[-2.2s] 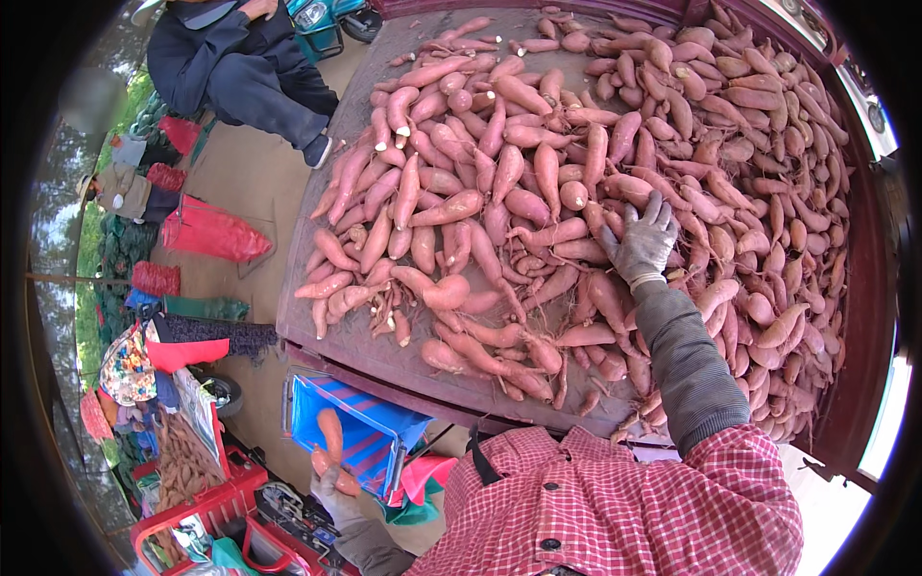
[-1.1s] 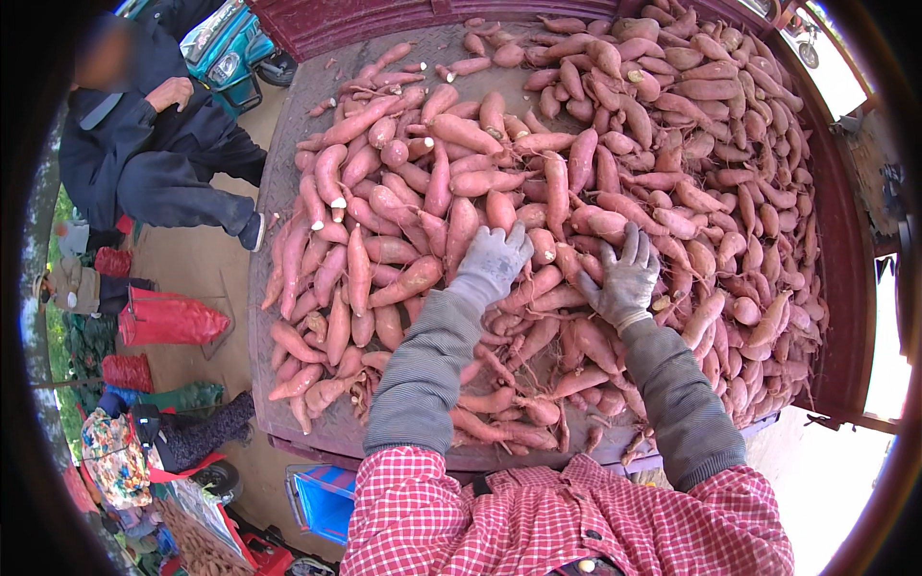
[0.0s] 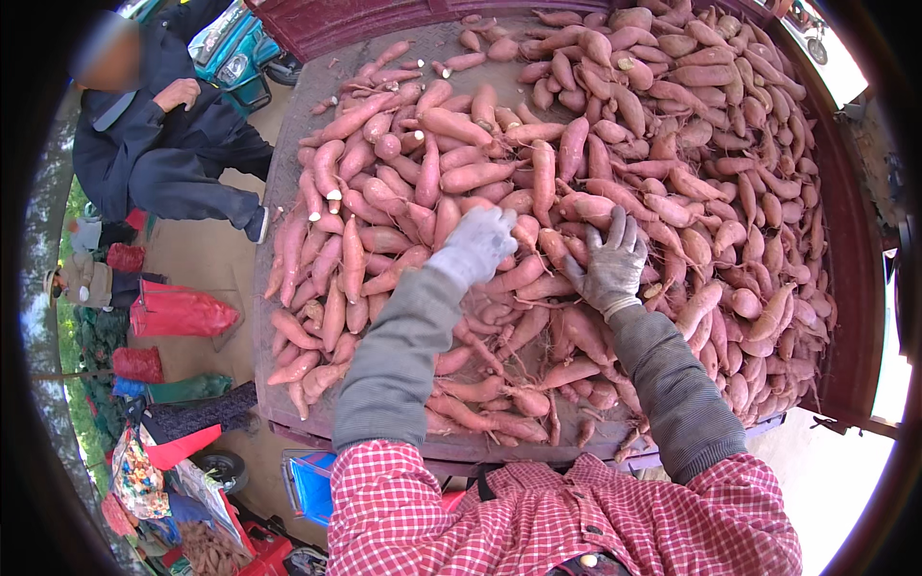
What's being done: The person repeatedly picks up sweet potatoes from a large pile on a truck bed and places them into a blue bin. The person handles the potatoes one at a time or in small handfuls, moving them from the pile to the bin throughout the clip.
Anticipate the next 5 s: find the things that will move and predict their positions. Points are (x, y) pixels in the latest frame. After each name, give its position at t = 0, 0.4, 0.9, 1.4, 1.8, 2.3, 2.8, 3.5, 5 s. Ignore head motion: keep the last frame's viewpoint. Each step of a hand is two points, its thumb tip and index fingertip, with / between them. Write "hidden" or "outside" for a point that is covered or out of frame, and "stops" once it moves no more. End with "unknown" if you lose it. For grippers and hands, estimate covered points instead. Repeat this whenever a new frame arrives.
tapered sweet potato: (448, 220) (417, 335) (460, 455) (489, 499) (468, 489) (365, 515) hidden hidden hidden
plump sweet potato: (478, 207) (453, 324) (505, 460) (518, 496) (486, 493) (377, 506) hidden hidden hidden
pink sweet potato: hidden hidden hidden hidden hidden hidden (421, 424) (434, 431) (371, 505)
pink sweet potato: hidden hidden hidden hidden hidden hidden (447, 271) (415, 395) hidden
left hand: (491, 259)/(498, 247) (415, 347)/(406, 303) (441, 457)/(467, 418) (490, 490)/(510, 453) (462, 464)/(477, 441) (364, 494)/(359, 492) (410, 406)/(423, 384) (412, 419)/(429, 383) (358, 481)/(351, 475)
right hand: (565, 257)/(589, 223) (568, 253)/(592, 222) (476, 416)/(458, 337) (468, 434)/(457, 427) (459, 400)/(460, 391) (469, 254)/(436, 234) (437, 312)/(454, 288) (423, 404)/(423, 364) (469, 332)/(488, 327)

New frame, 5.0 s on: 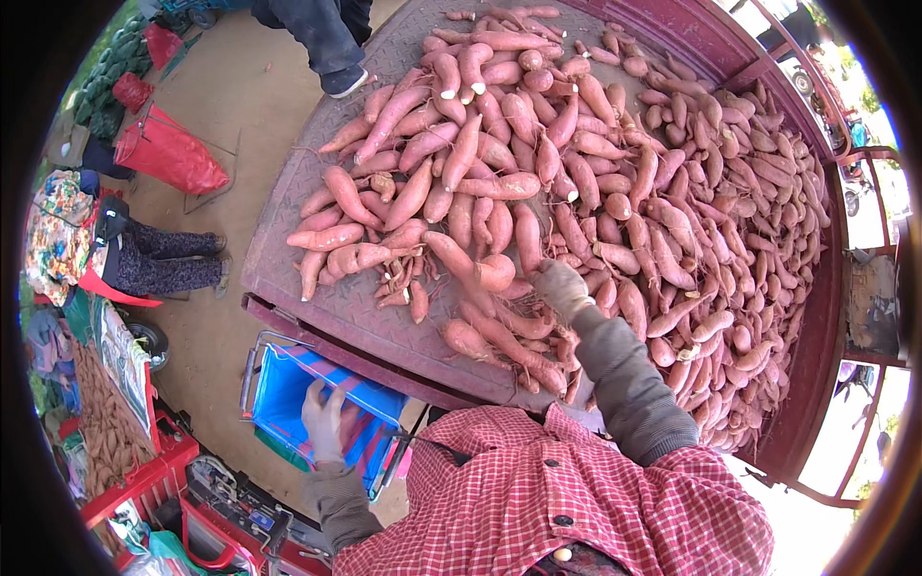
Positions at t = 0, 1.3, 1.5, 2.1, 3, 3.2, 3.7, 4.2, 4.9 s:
long sweet potato: (527, 238) (438, 309) (447, 309) (450, 342) hidden hidden hidden hidden hidden
plump sweet potato: (496, 272) (497, 252) (477, 297) (482, 363) hidden hidden hidden hidden hidden
long sweet potato: (503, 187) (503, 187) (503, 187) (459, 292) hidden hidden hidden hidden hidden
tapered sweet potato: (409, 196) (409, 196) (409, 196) (409, 196) (409, 196) (409, 196) (415, 190) (402, 315) hidden
long sweet potato: (461, 153) (461, 153) (461, 153) (461, 153) (461, 153) (461, 153) (461, 152) (412, 277) hidden
left hand: (342, 392)/(330, 384) (419, 281)/(443, 245) (424, 275)/(453, 242) (412, 318)/(445, 282) (330, 357)/(310, 342) (406, 247)/(384, 221) (422, 204)/(406, 190) (362, 309)/(397, 274) (367, 324)/(348, 302)
right hand: (526, 271)/(539, 274) (509, 264)/(507, 251) (514, 221)/(510, 188) (482, 337)/(476, 288) (452, 250)/(463, 216) (458, 243)/(474, 226) (453, 197)/(474, 199) (441, 320)/(454, 312) (590, 285)/(596, 245)

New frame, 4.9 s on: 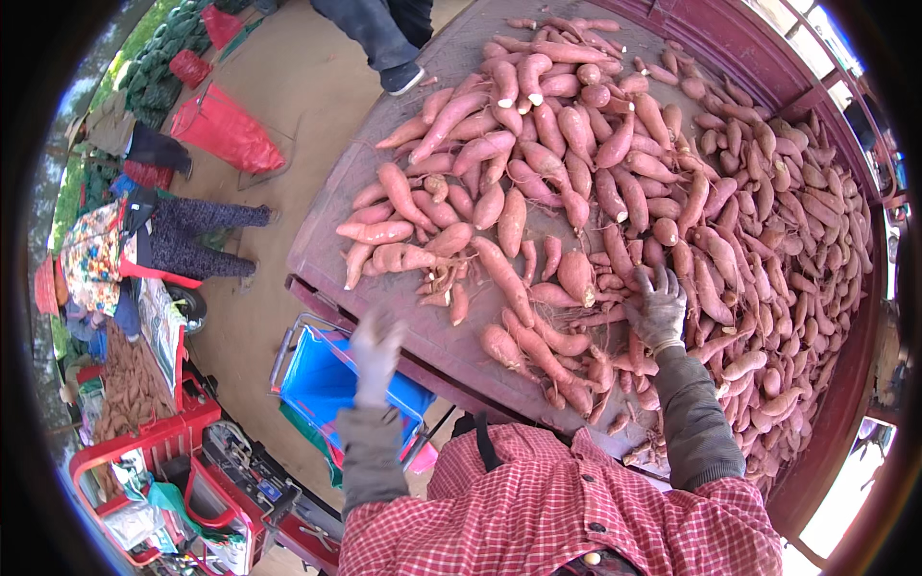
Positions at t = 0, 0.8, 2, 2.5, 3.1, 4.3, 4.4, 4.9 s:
pink sweet potato: hidden hidden (481, 214) (467, 202) (415, 171) (399, 419) (427, 431) hidden
curved sweet potato: (402, 196) (402, 196) (402, 196) (402, 196) (395, 174) (444, 400) (474, 413) (339, 427)
left hand: (406, 318)/(391, 294) (530, 241)/(505, 210) (374, 356)/(364, 345) (509, 234)/(481, 188) (436, 191)/(408, 177) (438, 386)/(405, 381) (470, 420)/(418, 396) (357, 434)/(329, 408)
right hand: (631, 308)/(642, 269) (621, 307)/(635, 271) (622, 297)/(640, 265) (624, 307)/(638, 272) (626, 310)/(640, 274) (501, 343)/(518, 275) (459, 346)/(462, 298) (567, 270)/(560, 271)

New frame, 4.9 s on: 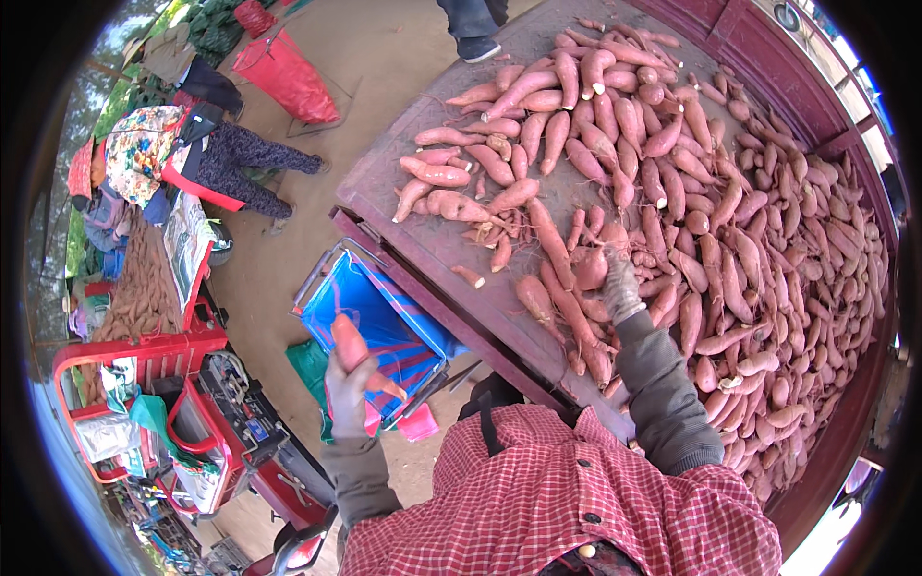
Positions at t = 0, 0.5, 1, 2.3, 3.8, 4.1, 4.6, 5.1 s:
plump sweet potato: (592, 268) (503, 309) (494, 321) hidden hidden hidden hidden hidden
pink sweet potato: (491, 164) (491, 164) (491, 164) (500, 144) (336, 324) hidden hidden hidden
oval sweet potato: hidden hidden hidden hidden hidden hidden (591, 152) (542, 163)
left hand: (372, 361)/(349, 332) (525, 321)/(517, 283) (491, 310)/(511, 286) (515, 172)/(500, 161) (354, 335)/(340, 324) (450, 235)/(421, 212) (611, 186)/(573, 129) (546, 192)/(537, 163)
right hand: (602, 242)/(594, 246) (532, 261)/(519, 260) (563, 241)/(538, 272) unknown

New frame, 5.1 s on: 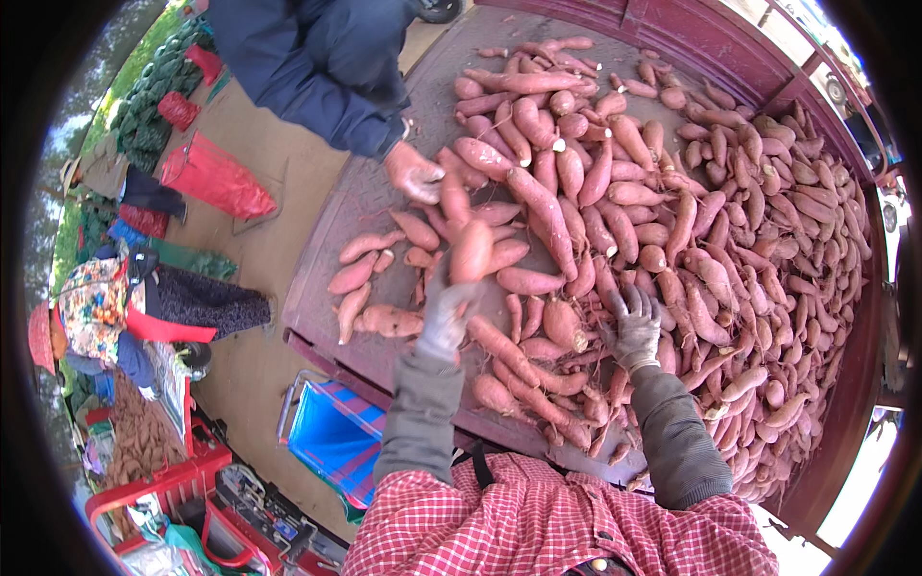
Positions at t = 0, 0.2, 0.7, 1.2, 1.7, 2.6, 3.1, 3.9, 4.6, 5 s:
oval sweet potato: (470, 253) (359, 365) hidden hidden hidden hidden hidden hidden hidden hidden
tapered sweet potato: hidden (464, 211) (464, 211) (455, 218) (516, 267) (367, 462) hidden hidden hidden hidden
pink sweet potato: (529, 281) (529, 281) (529, 281) (529, 281) (529, 281) (520, 283) (447, 364) (351, 465) hidden hidden
plump sweet potato: hidden hidden hidden hidden hidden hidden (537, 235) (543, 237) (352, 434) hidden
left hand: (479, 289)/(465, 251) (377, 393)/(351, 363) (402, 339)/(381, 324) (461, 228)/(447, 219) (496, 300)/(487, 261) (364, 464)/(347, 458) (423, 409)/(415, 391) (349, 451)/(348, 445) (374, 437)/(353, 423) (388, 306)/(365, 297)

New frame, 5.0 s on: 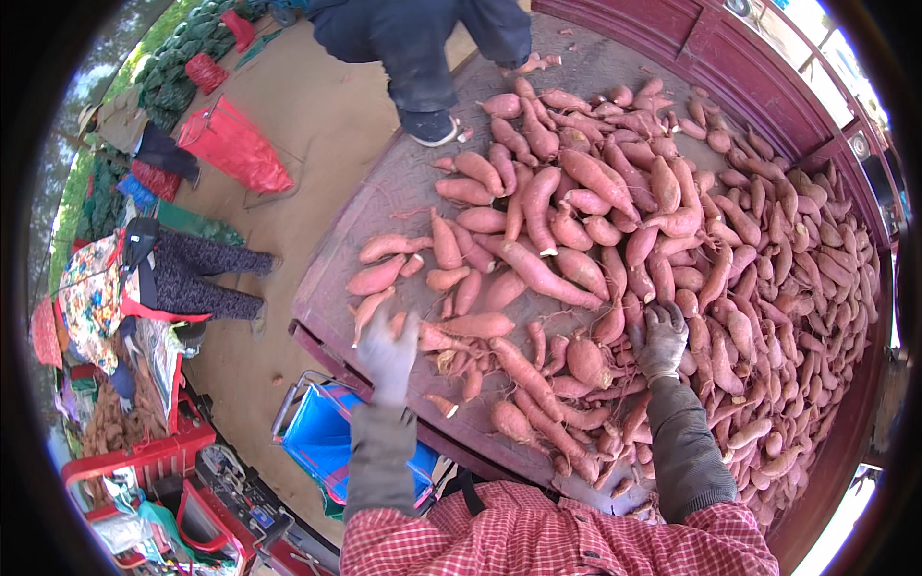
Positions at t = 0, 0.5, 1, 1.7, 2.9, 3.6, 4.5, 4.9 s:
tapered sweet potato: (445, 242) (467, 207) (548, 212) (461, 325) hidden hidden hidden hidden
long sweet potato: hidden (538, 188) (538, 188) (499, 360) hidden hidden hidden hidden
slender sweet potato: hidden hidden hidden (521, 209) (512, 207) (338, 340) hidden hidden
slender sweet potato: hidden hidden hidden (486, 228) (512, 236) (369, 377) hidden hidden
small sweet potato: (375, 276) (375, 276) (375, 276) (375, 276) (375, 276) (375, 276) (388, 270) (515, 262)
left hand: (413, 315)/(388, 302) (484, 235)/(471, 213) (559, 249)/(548, 220) (443, 339)/(472, 317) (505, 245)/(488, 230) (354, 377)/(352, 351) (386, 292)/(372, 266) (506, 282)/(512, 250)

